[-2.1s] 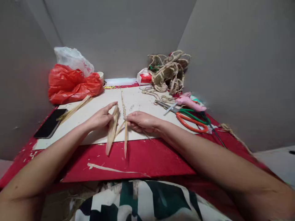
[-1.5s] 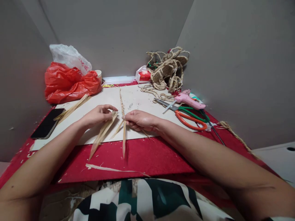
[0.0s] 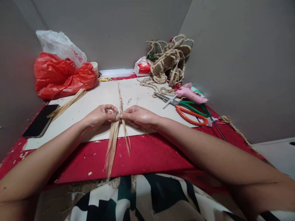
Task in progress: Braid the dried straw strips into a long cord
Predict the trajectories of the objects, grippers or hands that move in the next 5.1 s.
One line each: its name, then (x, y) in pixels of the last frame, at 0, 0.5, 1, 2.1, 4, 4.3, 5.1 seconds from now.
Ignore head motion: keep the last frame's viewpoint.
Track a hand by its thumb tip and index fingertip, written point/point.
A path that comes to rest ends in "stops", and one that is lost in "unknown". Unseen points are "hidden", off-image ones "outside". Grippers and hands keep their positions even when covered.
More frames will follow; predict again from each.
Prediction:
wide pale straw strip: (112, 144) (111, 144) (113, 143) (107, 139) hidden hidden (58, 104)
left hand: (120, 119)/(117, 113) (119, 118)/(117, 113) (122, 119)/(118, 113) (115, 113)/(115, 109) unknown
right hand: (116, 116)/(129, 121) (117, 117)/(129, 121) (118, 117)/(127, 121) (120, 112)/(120, 117) (120, 116)/(123, 120) stops

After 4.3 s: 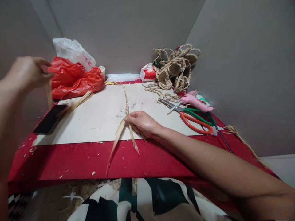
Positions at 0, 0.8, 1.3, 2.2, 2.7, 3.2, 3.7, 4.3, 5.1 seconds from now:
thin straw sliver: hidden hidden hidden hidden (110, 106) (95, 105) (85, 105) stops

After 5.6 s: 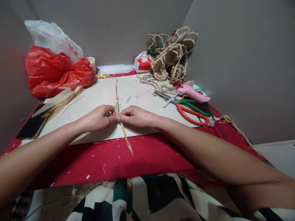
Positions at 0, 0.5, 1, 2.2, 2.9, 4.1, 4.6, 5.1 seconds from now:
right hand: (117, 119)/(126, 125) (116, 119)/(122, 123) (115, 120)/(125, 121) (117, 120)/(127, 125) (121, 121)/(123, 127) (122, 123)/(122, 130) (142, 99)/(139, 101) (122, 123)/(123, 123)

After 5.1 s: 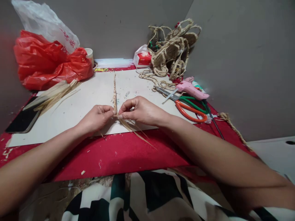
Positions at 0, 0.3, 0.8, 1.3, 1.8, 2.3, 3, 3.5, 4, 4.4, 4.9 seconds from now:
left hand: (119, 113)/(115, 119) (119, 112)/(115, 118) (120, 112)/(118, 119) (121, 113)/(117, 120) (117, 115)/(110, 120) (116, 114)/(111, 118) (116, 113)/(116, 120) (115, 119)/(113, 128) (116, 123)/(118, 126) (108, 112)/(111, 113) (114, 117)/(115, 123)
right hand: (119, 118)/(120, 118) (119, 117)/(119, 115) (122, 113)/(123, 114) (123, 112)/(124, 114) (118, 116)/(118, 120) (114, 126)/(114, 119) (112, 112)/(119, 120) (113, 114)/(116, 120) (113, 118)/(121, 123) (112, 117)/(117, 120) (116, 119)/(118, 124)

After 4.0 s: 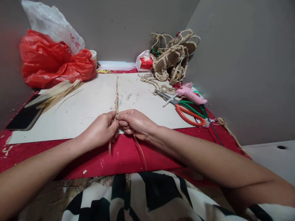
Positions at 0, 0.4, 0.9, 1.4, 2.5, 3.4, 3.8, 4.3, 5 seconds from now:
left hand: (119, 123)/(121, 126) (112, 112)/(114, 113) (117, 117)/(118, 124) (121, 117)/(118, 124) (122, 116)/(119, 121) (117, 119)/(114, 127) (116, 127)/(114, 126) (116, 115)/(119, 116) (122, 118)/(120, 123)
right hand: (116, 118)/(124, 123) (115, 118)/(120, 120) (119, 119)/(121, 124) (123, 120)/(123, 127) (123, 110)/(126, 119) (120, 118)/(120, 124) (119, 119)/(128, 122) (117, 118)/(119, 122) (123, 122)/(126, 129)

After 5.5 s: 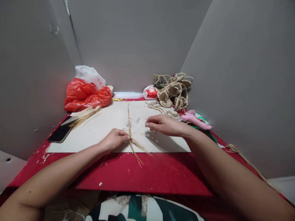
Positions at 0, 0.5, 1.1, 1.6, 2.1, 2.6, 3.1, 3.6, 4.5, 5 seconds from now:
braided straw cord: (130, 125) (128, 133) (128, 135) (128, 136) (127, 125) (128, 124) (128, 130) (128, 133) (126, 120) (127, 123)
wide pale straw strip: (78, 115) (78, 115) (78, 115) (78, 115) (78, 115) (78, 115) (78, 115) (80, 118) (136, 172) (124, 175)
narrow tan straw strip: hidden hidden hidden hidden (103, 100) (134, 138) (84, 119) hidden hidden hidden
right hand: (146, 125)/(148, 129) (97, 117)/(96, 115) (97, 119)/(97, 118) (96, 119)/(95, 119) (107, 109)/(109, 111) (139, 130)/(137, 131) (94, 119)/(92, 117) (96, 112)/(96, 113) (130, 143)/(124, 132) (127, 145)/(127, 140)

